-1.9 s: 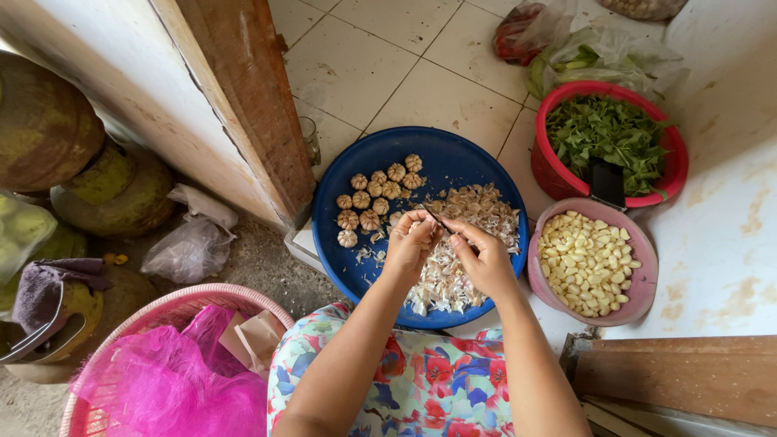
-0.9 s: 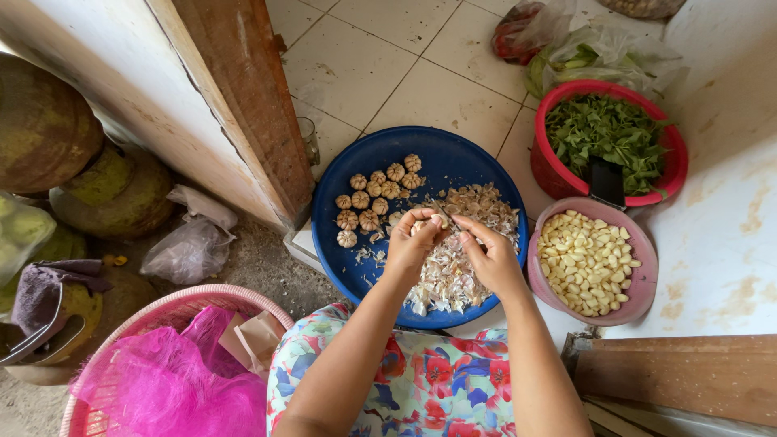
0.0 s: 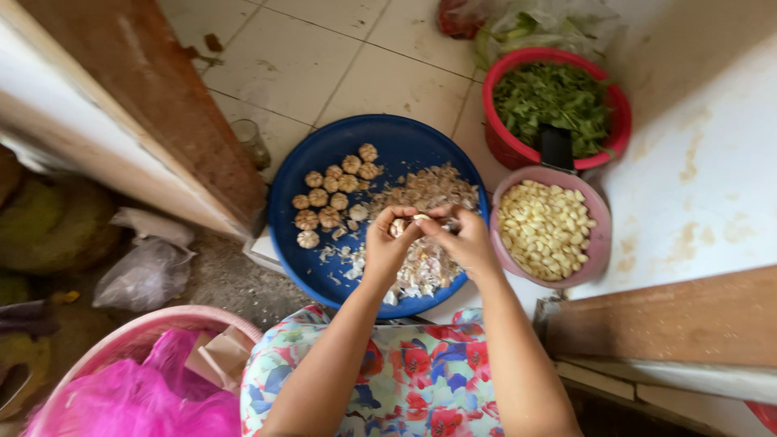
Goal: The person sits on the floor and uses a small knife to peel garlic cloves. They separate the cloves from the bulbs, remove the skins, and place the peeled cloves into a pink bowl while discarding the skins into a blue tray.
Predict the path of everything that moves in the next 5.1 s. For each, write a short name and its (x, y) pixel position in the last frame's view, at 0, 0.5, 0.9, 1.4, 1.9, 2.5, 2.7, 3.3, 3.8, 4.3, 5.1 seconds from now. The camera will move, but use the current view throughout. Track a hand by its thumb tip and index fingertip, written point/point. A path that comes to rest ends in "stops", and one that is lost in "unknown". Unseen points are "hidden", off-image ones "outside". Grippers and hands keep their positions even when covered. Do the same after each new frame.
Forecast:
small knife: (447, 223) (537, 193) (421, 213) (411, 229) (433, 202) (416, 212) (403, 210) (401, 213) (407, 209) (404, 211) (417, 216)
garlic clove: hidden hidden hidden hidden (375, 204) (407, 208) (398, 207) (399, 210) (404, 211) (406, 216) (410, 219)
handful of unpeeled garlic cloves: (398, 227) (410, 231) (397, 224) (388, 223) (381, 223) (382, 224) (374, 222) (379, 222) (382, 225) stops
left hand: (419, 221)/(415, 214) (410, 214)/(416, 217) (378, 207)/(395, 204) (371, 206)/(384, 215) (365, 202)/(377, 208) (397, 211)/(402, 206) (392, 210)/(395, 203) (395, 210)/(395, 216) (403, 214)/(400, 218) (403, 218)/(402, 222) (403, 214)/(406, 215)
right hand: (427, 222)/(432, 218) (512, 203)/(536, 186) (410, 233)/(419, 224) (391, 238)/(395, 224) (415, 216)/(410, 214) (406, 223)/(406, 208) (411, 222)/(405, 198) (410, 226)/(405, 210) (414, 223)/(408, 217) (413, 224)/(412, 223) (428, 223)/(428, 230)

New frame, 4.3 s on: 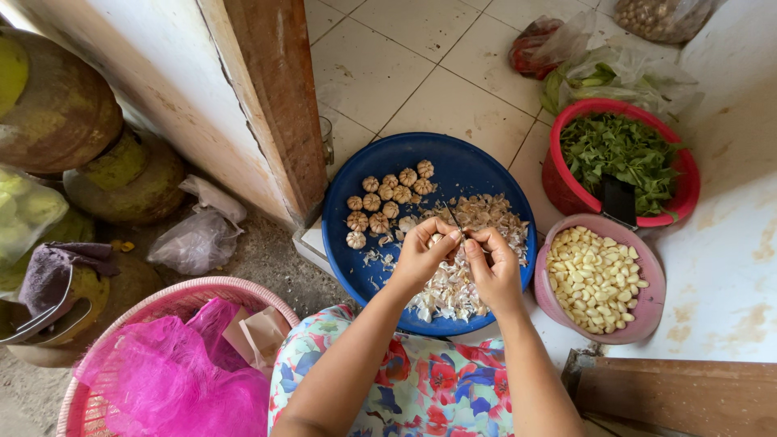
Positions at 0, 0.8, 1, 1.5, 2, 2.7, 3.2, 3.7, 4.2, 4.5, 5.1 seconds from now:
small knife: (460, 228) (475, 235) (490, 233) (491, 233) (471, 233) (472, 233) (471, 236) (471, 233) (479, 231) (469, 229) (484, 231)
left hand: (458, 234)/(455, 238) (458, 230)/(460, 232) (462, 239)/(463, 232) (463, 239)/(467, 224) (462, 234)/(459, 222) (462, 232)/(460, 220) (462, 232)/(457, 225) (462, 232)/(456, 225) (462, 237)/(461, 227) (454, 230)/(448, 219) (449, 224)/(450, 210)
right hand: (467, 242)/(464, 241) (485, 243)/(482, 250) (498, 239)/(493, 246) (496, 234)/(490, 228) (472, 242)/(468, 227) (480, 239)/(470, 228) (477, 243)/(470, 229) (470, 240)/(468, 224) (481, 234)/(476, 219) (477, 242)/(469, 221) (484, 235)/(476, 228)

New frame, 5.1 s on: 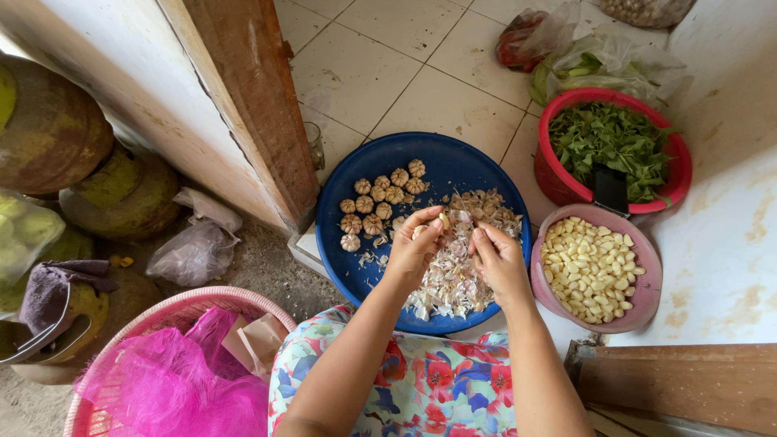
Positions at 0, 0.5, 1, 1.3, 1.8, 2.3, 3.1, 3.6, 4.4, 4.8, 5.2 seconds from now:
small knife: (475, 228) (447, 227) (446, 228) (463, 226) (497, 235) (484, 247) (487, 250) (483, 242) (466, 226) (454, 225) (455, 224)
garlic clove: (443, 221) (442, 221) (440, 223) (441, 226) (442, 225) (456, 241) hidden hidden hidden hidden hidden
garlic clove: hidden hidden hidden hidden hidden hidden hidden (467, 236) (448, 218) stops
handful of unpeeled garlic cloves: (420, 232) (418, 232) (417, 232) (417, 232) (418, 232) (434, 244) (454, 243) (443, 240) (423, 230) stops
left hand: (439, 223)/(440, 209) (435, 221)/(438, 213) (437, 223)/(436, 220) (436, 224)/(438, 218) (437, 225)/(437, 219) (455, 239)/(453, 240) (448, 215)/(461, 221) (434, 218)/(447, 217) (441, 216)/(443, 215) (447, 223)/(448, 218) (446, 223)/(446, 218)
right hand: (475, 233)/(467, 225) (458, 244)/(454, 220) (457, 242)/(452, 221) (466, 236)/(462, 220) (482, 232)/(480, 226) (462, 246)/(465, 238) (469, 249)/(475, 236) (465, 241)/(465, 240) (468, 240)/(462, 216) stops

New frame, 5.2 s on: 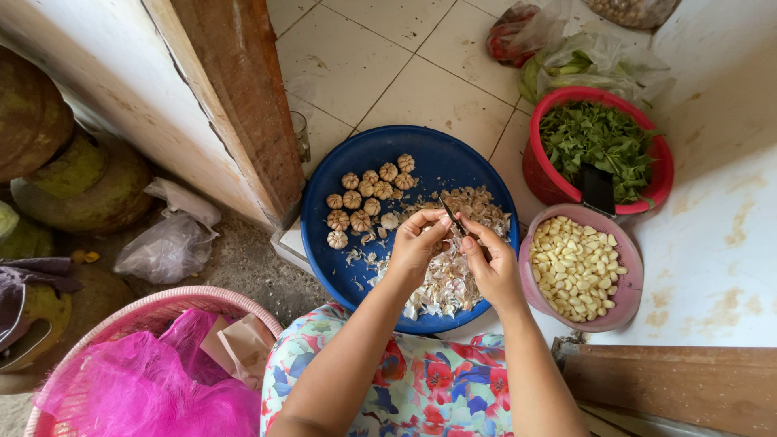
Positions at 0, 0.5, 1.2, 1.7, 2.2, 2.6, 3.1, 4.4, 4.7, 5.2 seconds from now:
small knife: (456, 223) (466, 229) (472, 223) (477, 233) (477, 240) (496, 236) (462, 229) (469, 232) stops
garlic clove: (449, 220) (455, 225) (463, 231) (465, 233) (463, 237) (467, 243) (458, 228) stops
handful of unpeeled garlic cloves: (427, 231) (428, 236) (437, 242) (441, 242) (437, 238) (442, 242) (432, 233) stops
left hand: (446, 221)/(446, 216) (454, 227)/(453, 219) (456, 228)/(465, 230) (459, 232)/(461, 234) (460, 237)/(468, 230) (467, 249)/(469, 230) (458, 233)/(456, 222) (457, 226)/(456, 220) (464, 233)/(456, 224) (463, 231)/(457, 219)
right hand: (464, 240)/(461, 219) (466, 236)/(460, 231) (483, 238)/(476, 243) (479, 240)/(479, 246) (477, 244)/(477, 253) (499, 230)/(496, 241) (472, 244)/(466, 230) (478, 241)/(468, 229) (477, 243)/(468, 230) (479, 243)/(471, 223)

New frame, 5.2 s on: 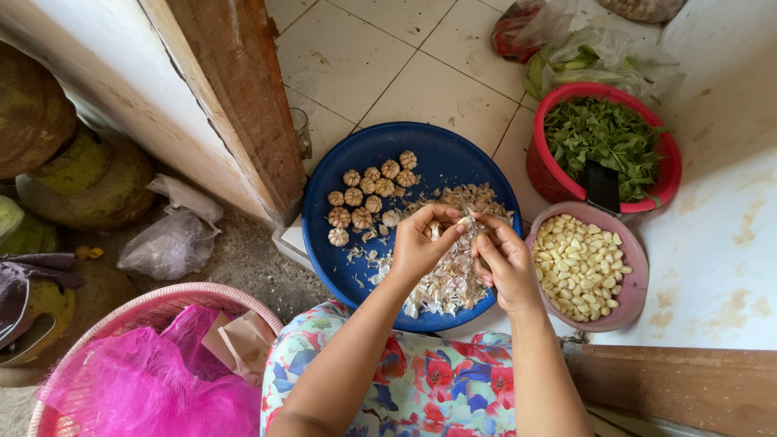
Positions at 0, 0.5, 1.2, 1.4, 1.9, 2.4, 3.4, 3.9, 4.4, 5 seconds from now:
small knife: (474, 226) (472, 221) (490, 212) (489, 216) (461, 222) (475, 222) (483, 222) (516, 224) (491, 222) (500, 240)
left hand: (464, 227)/(458, 215) (464, 228)/(457, 213) (445, 216)/(450, 201) (447, 216)/(452, 206) (450, 220)/(451, 211) (457, 220)/(459, 211) (459, 227)/(461, 210) (458, 226)/(458, 219) (458, 231)/(456, 222) (459, 235)/(458, 223)
right hand: (480, 240)/(473, 220) (482, 236)/(472, 221) (495, 229)/(487, 213) (487, 232)/(483, 211) (470, 239)/(467, 219) (481, 237)/(476, 221) (488, 237)/(482, 221) (497, 236)/(494, 227) (488, 237)/(492, 213) (480, 243)/(479, 240)

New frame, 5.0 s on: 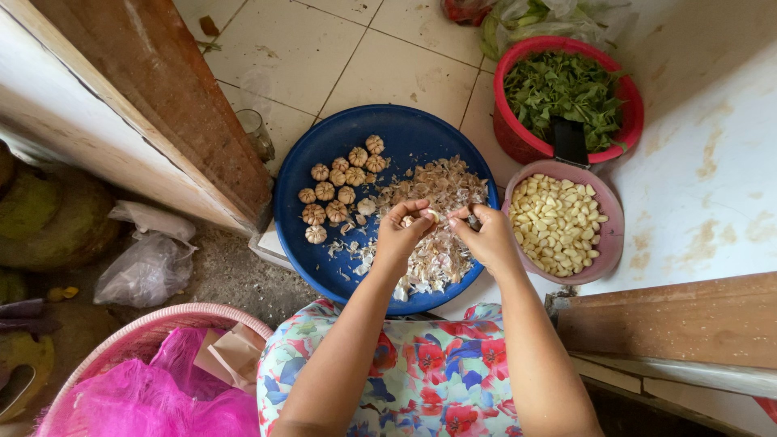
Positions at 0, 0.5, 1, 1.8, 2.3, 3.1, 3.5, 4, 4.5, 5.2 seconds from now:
small knife: (471, 215) (449, 215) (465, 218) (429, 213) (413, 208) (366, 211) (369, 211) (334, 226) (369, 202) (395, 189)
handful of unpeeled garlic cloves: (408, 221) (411, 220) (414, 222) (410, 216) (400, 219) (360, 223) (361, 224) (329, 229) (358, 213) (378, 206)
left hand: (430, 216)/(428, 204) (434, 215)/(435, 200) (439, 219)/(436, 209) (395, 200)/(409, 200) (404, 205)/(408, 202) (358, 211)/(364, 206) (355, 210)/(364, 208) (325, 212)/(328, 205) (357, 196)/(354, 193) (379, 191)/(378, 191)
right hand: (452, 221)/(451, 217) (446, 228)/(442, 205) (441, 224)/(441, 216) (419, 232)/(430, 220) (410, 224)/(419, 221) (371, 229)/(377, 218) (368, 228)/(381, 220) (334, 242)/(339, 227) (362, 214)/(367, 206) (387, 207)/(393, 203)

